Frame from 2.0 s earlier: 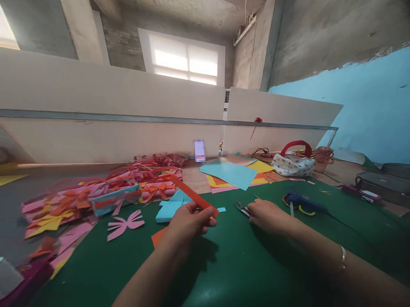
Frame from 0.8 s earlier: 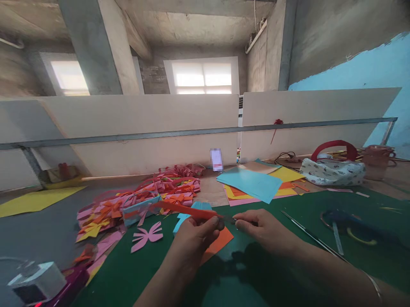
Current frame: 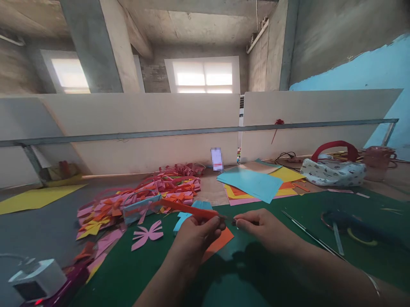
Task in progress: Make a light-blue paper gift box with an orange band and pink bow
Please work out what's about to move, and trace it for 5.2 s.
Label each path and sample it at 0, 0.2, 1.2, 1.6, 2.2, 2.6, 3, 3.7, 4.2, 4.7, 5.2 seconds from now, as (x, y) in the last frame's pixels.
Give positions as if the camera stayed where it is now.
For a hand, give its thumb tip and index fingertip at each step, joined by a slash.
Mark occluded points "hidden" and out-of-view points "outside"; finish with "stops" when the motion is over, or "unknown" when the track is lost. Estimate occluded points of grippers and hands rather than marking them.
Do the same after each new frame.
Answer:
orange paper strip: (193, 211) (194, 210) (196, 209) (197, 209) (200, 211) (205, 210) (206, 210) (210, 212) (212, 214) (214, 216) (218, 210)
left hand: (223, 218)/(221, 217) (222, 218)/(219, 216) (221, 218)/(220, 219) (222, 219)/(220, 216) (227, 220)/(229, 220) (221, 218)/(221, 215) (217, 216)/(217, 214) (223, 216)/(223, 216) (230, 217)/(231, 218) (232, 221)/(232, 219) (219, 213)/(217, 211)
right hand: (235, 222)/(238, 238) (237, 223)/(238, 238) (236, 225)/(235, 237) (237, 223)/(236, 236) (237, 226)/(234, 240) (237, 222)/(234, 235) (238, 221)/(236, 235) (238, 223)/(237, 238) (237, 224)/(232, 235) (236, 224)/(232, 239) (238, 219)/(230, 225)

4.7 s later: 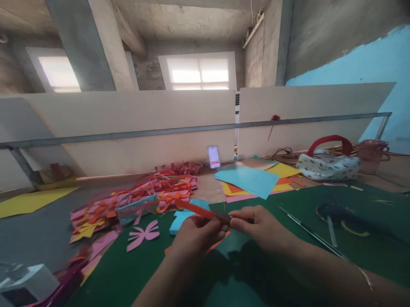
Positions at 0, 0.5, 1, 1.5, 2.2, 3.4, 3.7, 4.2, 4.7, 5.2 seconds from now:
orange paper strip: (209, 214) (213, 208) (215, 214) (215, 216) (217, 217) (219, 215) (220, 216) stops
left hand: (227, 218)/(227, 217) (213, 211)/(212, 209) (214, 217)/(215, 214) (218, 218)/(218, 215) (221, 221)/(222, 216) (212, 213)/(211, 211) (214, 216)/(215, 214) (220, 218)/(218, 214) (221, 218)/(221, 215) (222, 218)/(223, 216)
right hand: (231, 222)/(227, 236) (233, 216)/(226, 222) (231, 220)/(226, 231) (230, 221)/(226, 232) (230, 222)/(225, 233) (232, 218)/(229, 232) stops

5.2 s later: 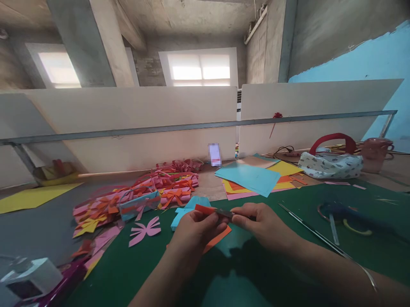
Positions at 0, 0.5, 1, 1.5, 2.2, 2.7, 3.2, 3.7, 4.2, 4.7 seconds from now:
orange paper strip: (224, 215) (224, 216) (225, 216) (224, 217) (217, 220) (212, 221) (211, 211) (214, 214) (229, 228) (234, 235)
small metal thread snips: (231, 215) (231, 215) (230, 216) (231, 214) (237, 225) (236, 225) (233, 221) (281, 197) (304, 203) (304, 203)
left hand: (223, 215)/(224, 213) (225, 216)/(225, 212) (225, 212)/(222, 211) (225, 212)/(221, 213) (214, 207)/(213, 210) (178, 194)/(178, 194) (208, 200)/(206, 209) (223, 208)/(222, 215) (234, 229)/(239, 223) (242, 234)/(245, 233)
right hand: (233, 218)/(229, 228) (233, 219)/(229, 227) (232, 219)/(228, 230) (230, 215)/(227, 228) (228, 232)/(242, 242) (230, 237)/(245, 249) (228, 242)/(243, 245) (285, 198)/(283, 189) (239, 274)/(232, 273) (280, 255)/(273, 257)

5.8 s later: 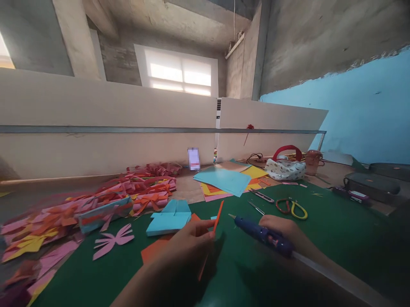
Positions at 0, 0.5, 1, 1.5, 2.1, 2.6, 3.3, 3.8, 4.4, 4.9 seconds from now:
orange paper strip: (213, 235) (212, 237) (212, 237) (214, 238) (213, 248) (207, 250) (202, 251) (196, 247) (214, 264) (222, 261)
dark blue hot glue gun: (264, 235) (253, 239) (252, 239) (252, 240) (245, 255) (241, 265) (252, 261) (272, 260) (299, 254) (264, 238)
left hand: (225, 233)/(229, 222) (230, 233)/(238, 227) (233, 236)/(238, 230) (233, 235)/(236, 227) (220, 227)/(222, 229) (218, 225)/(215, 227) (216, 223)/(209, 232) (210, 217)/(208, 224) (221, 262)/(223, 262) (220, 259)/(231, 262)
right hand: (256, 242)/(259, 243) (249, 244)/(251, 246) (247, 242)/(250, 246) (250, 241)/(250, 245) (247, 239)/(248, 247) (248, 238)/(248, 253) (259, 236)/(255, 245) (275, 251)/(267, 244) (297, 265)/(288, 257) (271, 259)/(268, 257)

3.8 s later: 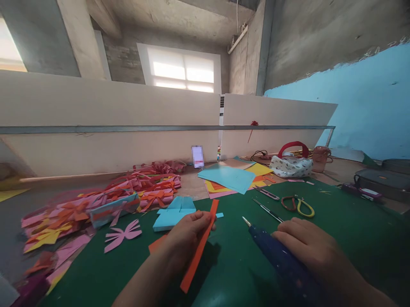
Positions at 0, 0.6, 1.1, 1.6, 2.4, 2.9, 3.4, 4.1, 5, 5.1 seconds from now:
orange paper strip: (202, 243) (219, 260) (228, 258) (230, 257) (231, 257) (231, 257) (232, 256) (226, 254) (212, 202) (214, 199)
dark blue hot glue gun: (279, 258) (307, 252) (270, 235) (263, 233) (259, 230) (257, 231) (259, 232) (294, 189) (311, 205) (311, 205)
light-blue paper box: (175, 215) (175, 215) (175, 215) (175, 215) (175, 215) (175, 215) (175, 215) (175, 215) (175, 215) (185, 214)
left hand: (215, 214)/(213, 221) (227, 258)/(229, 258) (226, 256)/(237, 258) (226, 257)/(237, 257) (223, 259)/(237, 258) (224, 258)/(237, 258) (225, 259)/(236, 257) (227, 252)/(233, 242) (199, 211)/(196, 195) (188, 226)/(191, 197)
right hand: (282, 249)/(273, 242) (305, 264)/(295, 255) (278, 257)/(274, 255) (271, 255)/(262, 252) (263, 255)/(257, 244) (264, 254)/(257, 242) (265, 256)/(261, 246) (294, 204)/(292, 200) (206, 200)/(204, 205) (212, 198)/(212, 202)

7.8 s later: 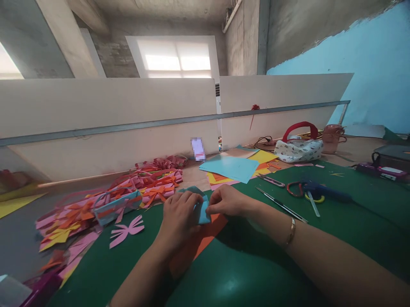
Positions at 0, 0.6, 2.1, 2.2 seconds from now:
light-blue paper box: (196, 206) (190, 198) (185, 197) (185, 198)
left hand: (204, 219)/(202, 206) (198, 210)/(198, 202) stops
right hand: (208, 214)/(211, 215) (205, 210)/(205, 213) (204, 208)/(202, 211) (204, 207)/(201, 210)

